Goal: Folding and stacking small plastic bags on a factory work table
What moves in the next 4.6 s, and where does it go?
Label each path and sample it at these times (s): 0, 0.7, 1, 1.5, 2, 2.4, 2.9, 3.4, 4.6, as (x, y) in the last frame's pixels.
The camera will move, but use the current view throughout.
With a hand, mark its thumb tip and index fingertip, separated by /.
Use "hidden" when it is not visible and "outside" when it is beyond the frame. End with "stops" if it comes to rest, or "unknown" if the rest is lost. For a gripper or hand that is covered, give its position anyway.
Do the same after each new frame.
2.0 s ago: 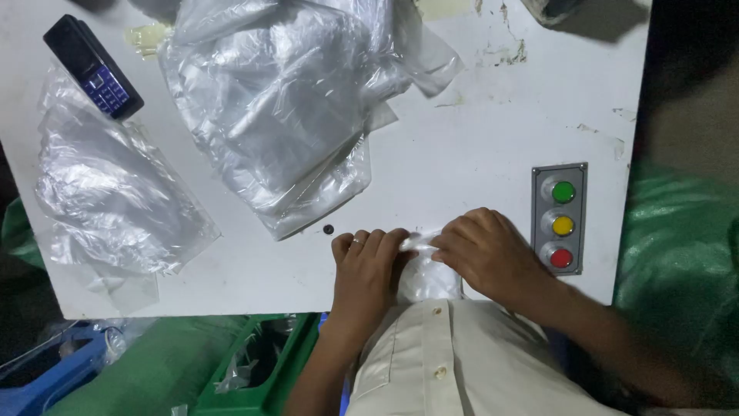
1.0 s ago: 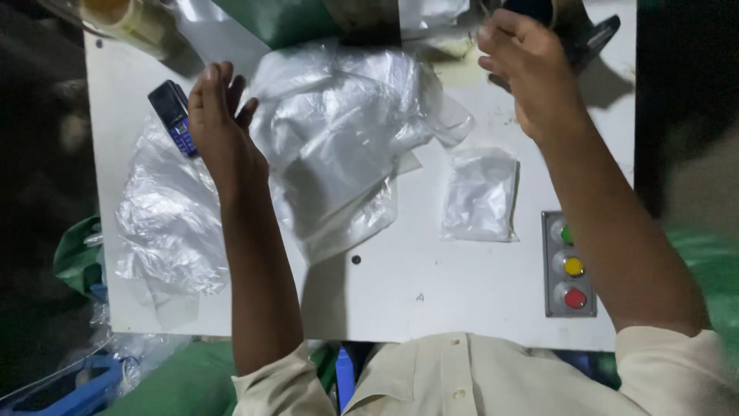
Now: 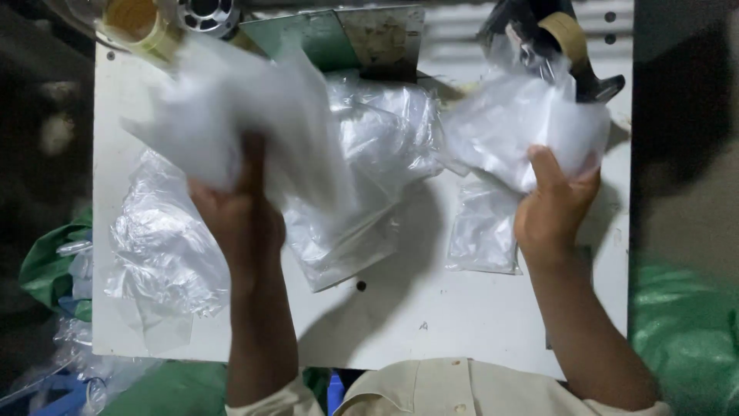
bundle of small plastic bags: (525, 125) (579, 274) (507, 275) (504, 345) (485, 342) (475, 301) (479, 326) (480, 304) hidden
bundle of small plastic bags: (242, 116) (392, 269) stops
left hand: (259, 141)/(232, 127) (527, 310)/(563, 288) (507, 313)/(496, 289) (482, 394)/(461, 380) (453, 362)/(441, 340) (463, 335)/(461, 298) (450, 368)/(463, 314) (212, 285)/(213, 287) (485, 310)/(477, 314)
right hand: (531, 146)/(571, 121) (553, 294)/(578, 269) (587, 364)/(601, 255) (522, 399)/(507, 337) (508, 352)/(499, 332) (479, 327)/(474, 299) (465, 351)/(461, 309) (463, 319)/(465, 299) (483, 352)/(468, 338)

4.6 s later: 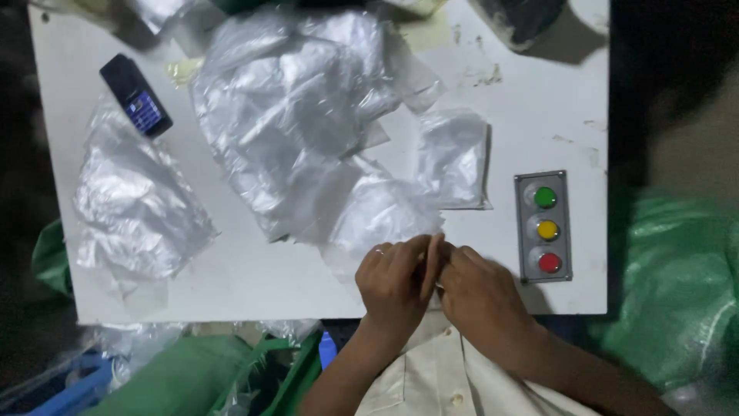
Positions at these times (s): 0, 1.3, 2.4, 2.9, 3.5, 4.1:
bundle of small plastic bags: hidden (500, 236) (479, 257) (468, 269) (484, 232) (486, 218)
single clear plastic bag: hidden (613, 189) (502, 101) stops
left hand: (439, 238)/(430, 242) (491, 258)/(480, 223) (477, 263)/(468, 262) (456, 260)/(447, 253) (470, 262)/(469, 261) (494, 250)/(495, 246)
right hand: (453, 289)/(436, 276) (725, 160)/(725, 156) (476, 285)/(501, 230) (477, 264)/(477, 255) outside (573, 54)/(587, 65)

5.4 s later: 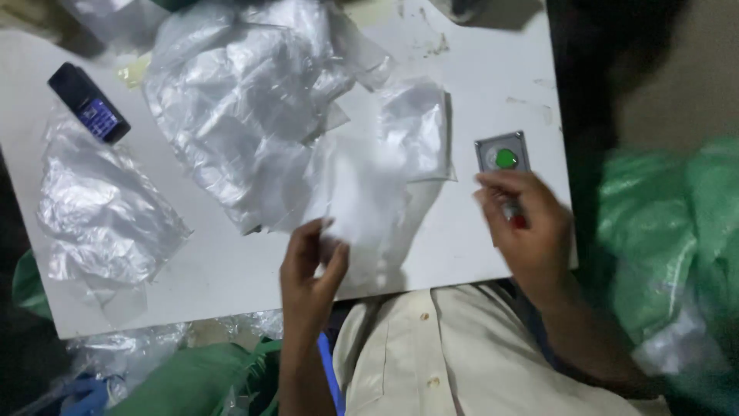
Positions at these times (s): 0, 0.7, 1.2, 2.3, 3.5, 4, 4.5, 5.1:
bundle of small plastic bags: (352, 196) (325, 205) (315, 215) (354, 237) (365, 185) (372, 215) (366, 169) (356, 201)
left hand: (345, 247)/(330, 224) (316, 244)/(292, 231) (306, 218)/(290, 233) (319, 259)/(331, 236) (300, 195)/(311, 203) (342, 189)/(338, 186) (359, 190)/(345, 186) (343, 195)/(331, 185)
right hand: (481, 192)/(482, 178) (339, 238)/(358, 177) (322, 206)/(338, 187) (354, 270)/(361, 219) (351, 191)/(358, 182) (363, 187)/(366, 162) (401, 146)/(400, 125) (373, 259)/(349, 221)

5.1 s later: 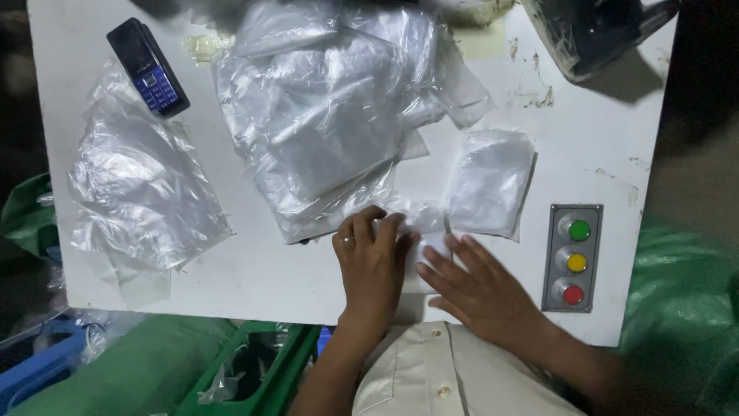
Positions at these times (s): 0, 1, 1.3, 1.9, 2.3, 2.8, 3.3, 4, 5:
folded packet of plastic bags: (490, 183) (490, 183) (490, 183) (490, 183) (490, 183) (501, 186) (465, 226) (458, 290) (447, 218)
bundle of small plastic bags: (418, 237) (437, 285) (451, 293) (434, 245) (461, 233) (624, 288) hidden hidden hidden
left hand: (410, 232)/(400, 219) (426, 273)/(419, 267) (430, 285)/(423, 285) (434, 274)/(431, 282) (485, 274)/(487, 276) (528, 214)/(509, 207) (482, 221)/(474, 212) (453, 273)/(448, 266) (472, 242)/(472, 247)
right hand: (426, 302)/(418, 265) (450, 272)/(454, 262) (474, 259)/(470, 232) (667, 30)/(676, 58) (555, 213)/(555, 232) (568, 290)/(576, 282) (498, 309)/(535, 276) (477, 277)/(479, 255) unknown

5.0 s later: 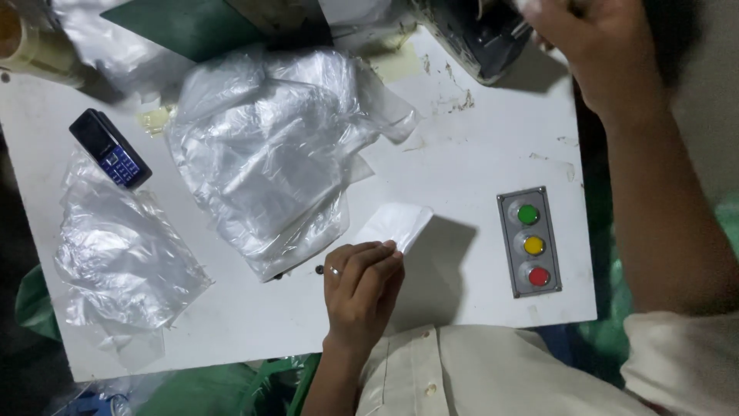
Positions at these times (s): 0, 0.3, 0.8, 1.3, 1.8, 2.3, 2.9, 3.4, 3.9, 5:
folded packet of plastic bags: (393, 231) (410, 228) (468, 254) hidden hidden hidden hidden hidden hidden hidden
bundle of small plastic bags: hidden hidden hidden hidden outside outside (502, 158) (539, 185) (642, 213) (450, 335)
bundle of small plastic bags: (121, 55) (121, 55) (121, 55) (121, 55) (121, 55) (33, 24) (353, 273) (335, 265) stops
single clear plastic bag: hidden hidden hidden hidden hidden hidden (442, 224) (458, 232) (401, 200) (410, 229)
left hand: (400, 252)/(398, 257) (428, 251)/(428, 254) (458, 258)/(445, 254) (212, 168)/(221, 160) (67, 47)/(122, 76) (60, 30)/(46, 38) (356, 266)/(276, 237) (433, 265)/(427, 262) (367, 201)/(360, 204) (427, 330)/(409, 359)

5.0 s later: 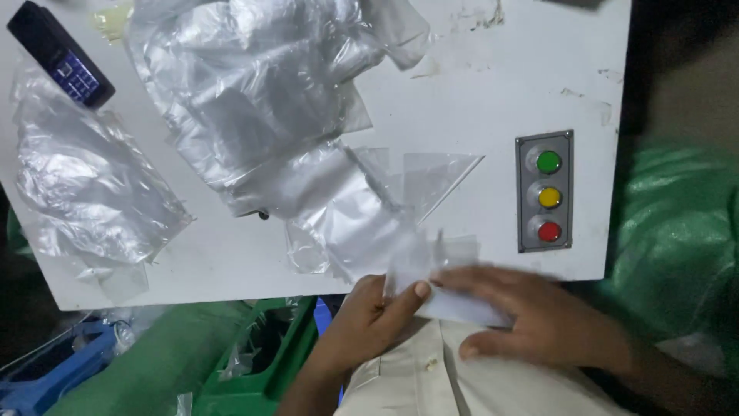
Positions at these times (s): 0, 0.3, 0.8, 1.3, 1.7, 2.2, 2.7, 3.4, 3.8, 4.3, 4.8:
bundle of small plastic bags: (445, 289) (454, 217) (435, 198) (429, 203) (364, 263) (397, 225) (431, 213) (474, 174) (464, 165) (456, 198) (462, 239)
clear plastic wrapper bag: hidden hidden hidden (108, 206) (289, 230) (390, 191) hidden hidden hidden hidden hidden
left hand: (421, 283)/(399, 312) (408, 263)/(382, 218) (154, 245)/(156, 243) (141, 237)/(143, 247) (310, 240)/(303, 249) (373, 203)/(375, 216) (475, 225)/(459, 216) (473, 215)/(476, 173) (453, 179)/(451, 157) (451, 193)/(457, 188) (459, 225)/(448, 216)
right hand: (462, 333)/(448, 266) (459, 241)/(463, 218) (413, 224)/(421, 183) (417, 214)/(428, 178) (376, 275)/(365, 237) (415, 244)/(394, 220) (446, 244)/(447, 254) (496, 184)/(497, 168) (458, 245)/(474, 207) (472, 253)/(461, 226) (477, 226)/(474, 210)

